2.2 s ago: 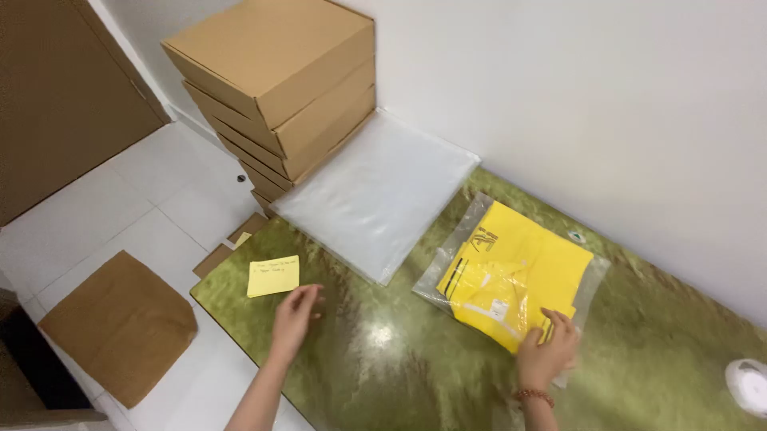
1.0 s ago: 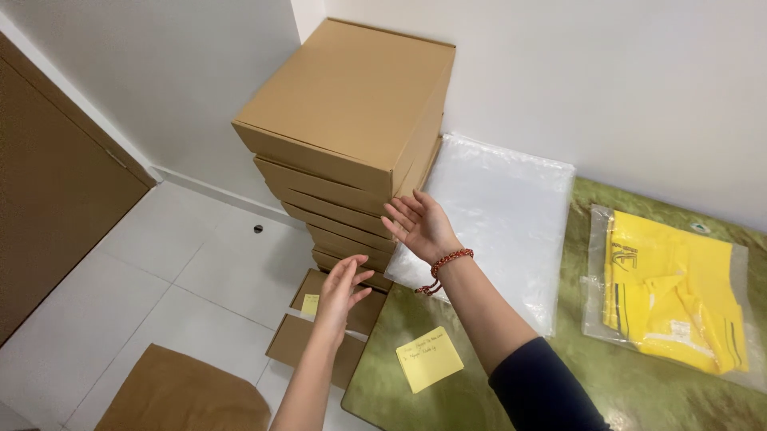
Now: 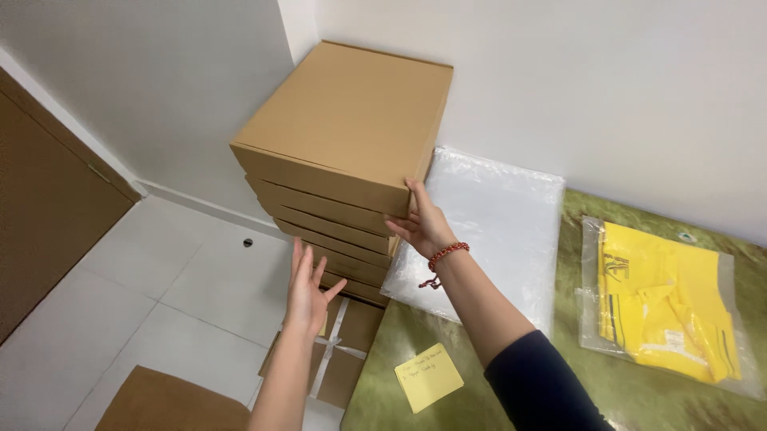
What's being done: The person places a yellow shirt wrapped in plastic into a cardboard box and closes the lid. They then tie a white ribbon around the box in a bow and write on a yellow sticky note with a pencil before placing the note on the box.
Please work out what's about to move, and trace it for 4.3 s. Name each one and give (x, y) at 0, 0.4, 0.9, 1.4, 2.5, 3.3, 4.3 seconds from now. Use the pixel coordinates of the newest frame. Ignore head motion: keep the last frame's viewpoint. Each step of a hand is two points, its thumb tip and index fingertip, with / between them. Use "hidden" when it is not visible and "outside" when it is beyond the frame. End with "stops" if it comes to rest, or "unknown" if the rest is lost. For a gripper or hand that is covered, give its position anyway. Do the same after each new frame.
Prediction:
brown cardboard mailer box: (348, 120) (383, 142) (493, 207) (650, 347) outside outside outside
yellow shirt in plastic bag: (665, 302) (665, 302) (665, 302) (665, 302) (665, 302) (665, 302) (599, 283)
left hand: (307, 247)/(297, 239) (346, 228)/(316, 238) (456, 281)/(410, 268) (602, 375)/(542, 327) (643, 340)/(607, 327) (651, 347)/(623, 330) (585, 323)/(566, 313)
right hand: (403, 170)/(407, 202) (461, 233)/(446, 240) (590, 337)/(557, 324) outside outside outside outside

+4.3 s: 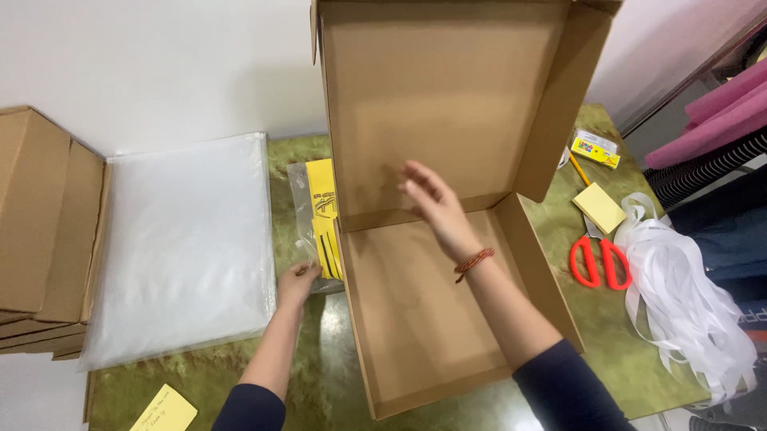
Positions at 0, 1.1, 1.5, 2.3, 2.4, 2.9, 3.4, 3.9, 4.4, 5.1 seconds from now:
yellow shirt in plastic bag: (321, 221) (289, 293) (206, 349) (105, 342) (33, 370) (53, 339) (115, 300) outside (133, 307) (110, 324)
left hand: (323, 265)/(314, 261) (222, 278)/(214, 260) (175, 315)/(169, 300) (192, 339)/(197, 328) (176, 330)/(184, 321) (176, 325)/(180, 314) (167, 318)/(195, 318) (79, 319)/(143, 309) (172, 320)/(178, 324) (147, 310)/(147, 311)
right hand: (407, 184)/(407, 161) (371, 308)/(356, 267) (335, 301)/(326, 276) (307, 329)/(319, 333) (269, 353)/(280, 348) (296, 263)/(302, 254) (316, 260)/(334, 262) (238, 362)/(250, 385) (332, 264)/(343, 262) (299, 255)/(314, 248)

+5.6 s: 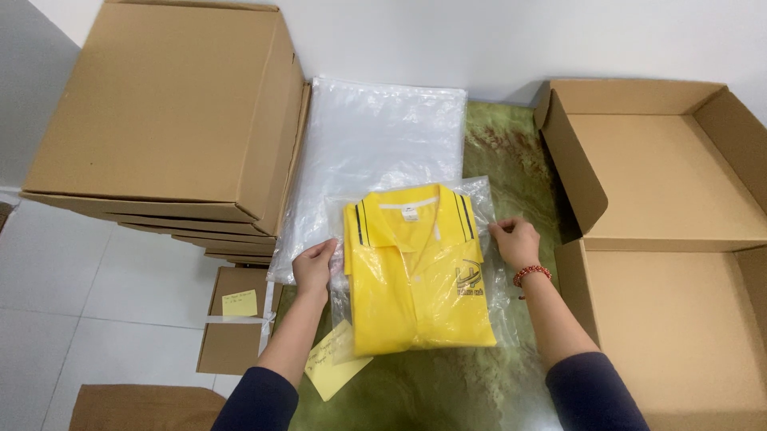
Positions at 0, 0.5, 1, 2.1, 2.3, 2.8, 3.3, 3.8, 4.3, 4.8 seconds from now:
brown cardboard mailer box: (674, 247) (674, 247) (674, 247) (674, 247) (674, 247) (674, 247) (674, 247) (652, 262) (657, 264) (678, 271)
yellow shirt in plastic bag: (417, 269) (424, 268) (432, 270) outside outside (765, 359) (719, 374) (674, 365) (726, 391) (739, 410)
left hand: (335, 241)/(331, 241) (348, 231)/(339, 228) (351, 232)/(353, 234) (675, 292)/(669, 294) (676, 296)/(672, 296) (639, 304)/(625, 297) (607, 324)/(608, 297) (556, 296)/(554, 279) (581, 299)/(580, 290) (561, 316)/(575, 275)
right hand: (487, 229)/(494, 229) (498, 234)/(504, 236) (502, 236)/(504, 234) outside outside outside (748, 316)/(749, 297) (717, 324)/(731, 292) outside outside

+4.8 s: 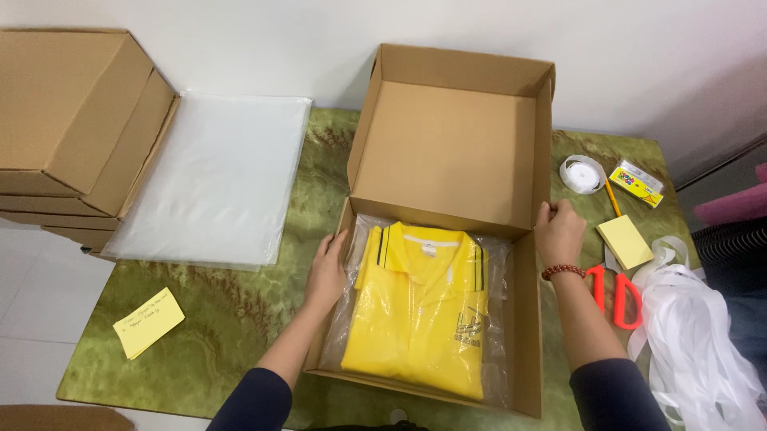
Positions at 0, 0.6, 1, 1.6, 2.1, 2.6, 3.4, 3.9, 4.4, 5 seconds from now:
brown cardboard mailer box: (443, 227) (449, 227) (459, 236) (460, 261) (456, 254) (444, 227) (431, 217) (432, 218) (428, 208) (441, 191)
left hand: (338, 268)/(346, 231) (357, 227)/(305, 189) (349, 209)/(268, 108) (278, 214)/(307, 164) (281, 204)/(314, 176) (297, 208)/(326, 193) (334, 264)/(325, 246) (337, 262)/(330, 249) (265, 218)/(304, 213) (243, 185)/(280, 167)
right hand: (546, 204)/(548, 208) (539, 250)/(543, 249) (547, 259)/(576, 241) (707, 314)/(700, 238) (661, 281)/(676, 235) (590, 260)/(607, 219) (530, 295)/(529, 281) (531, 290)/(531, 271) (616, 274)/(558, 238) (598, 218)/(607, 186)

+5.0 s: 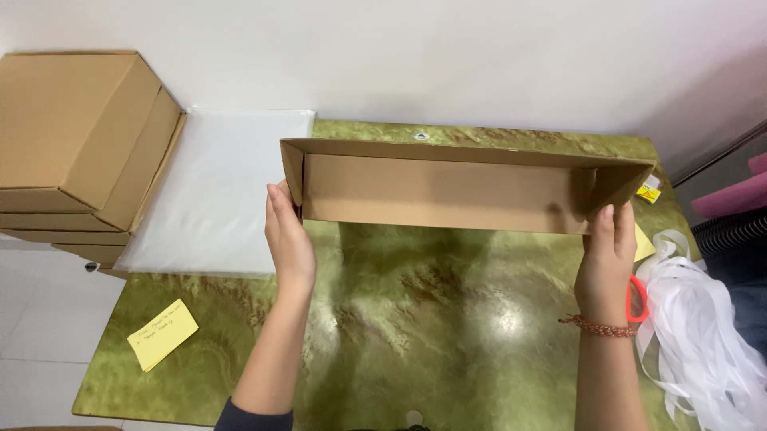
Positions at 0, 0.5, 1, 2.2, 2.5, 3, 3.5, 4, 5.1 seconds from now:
brown cardboard mailer box: (453, 189) (450, 170) (439, 196) (429, 230) stops
white ribbon strip: hidden hidden hidden hidden hidden hidden (714, 371) (659, 368) (580, 367)
left hand: (270, 187)/(300, 171) (258, 123)/(305, 116) (322, 191)/(299, 170) (458, 313)/(464, 296) (532, 311)/(539, 307) (637, 310)/(644, 306) (687, 342)/(693, 338) (683, 348)/(681, 351) (563, 345)/(563, 340)
right hand: (607, 208)/(613, 178) (649, 150)/(585, 144) (565, 208)/(580, 182) (583, 346)/(575, 337) (722, 360)/(714, 337) (710, 308)/(723, 310) outside/(761, 317) (677, 368)/(650, 360) (559, 368)/(548, 371)

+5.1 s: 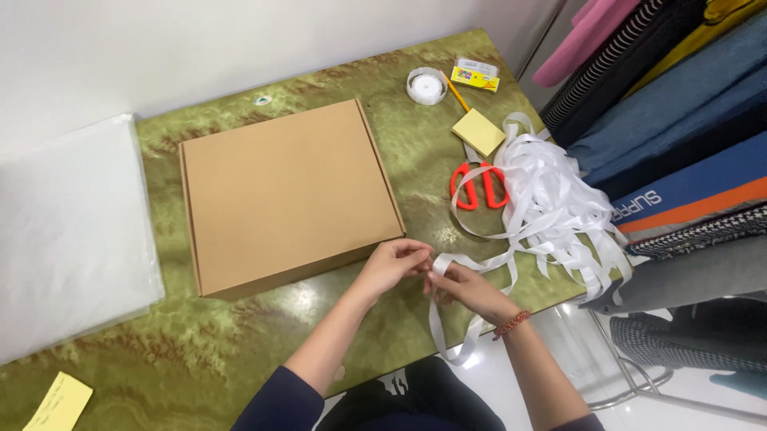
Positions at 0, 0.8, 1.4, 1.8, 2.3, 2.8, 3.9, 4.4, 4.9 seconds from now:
white ribbon strip: (446, 266) (439, 227) (352, 226) (331, 220) (316, 215) (334, 198) (328, 237) (287, 254) (316, 299)
left hand: (428, 254)/(430, 249) (375, 239)/(379, 241) (194, 226)/(212, 223) (181, 238)/(182, 221) (325, 227)/(336, 225) (322, 211)/(329, 199) (308, 253)/(324, 244) (274, 319)/(298, 298) (235, 351)/(247, 354)
right hand: (428, 275)/(424, 280) (544, 214)/(534, 217) (589, 170)/(587, 164) (474, 123)/(465, 114) (342, 255)/(333, 213) (479, 255)/(490, 240) (378, 290)/(378, 288) (285, 284)/(282, 288) (400, 233)/(393, 230)

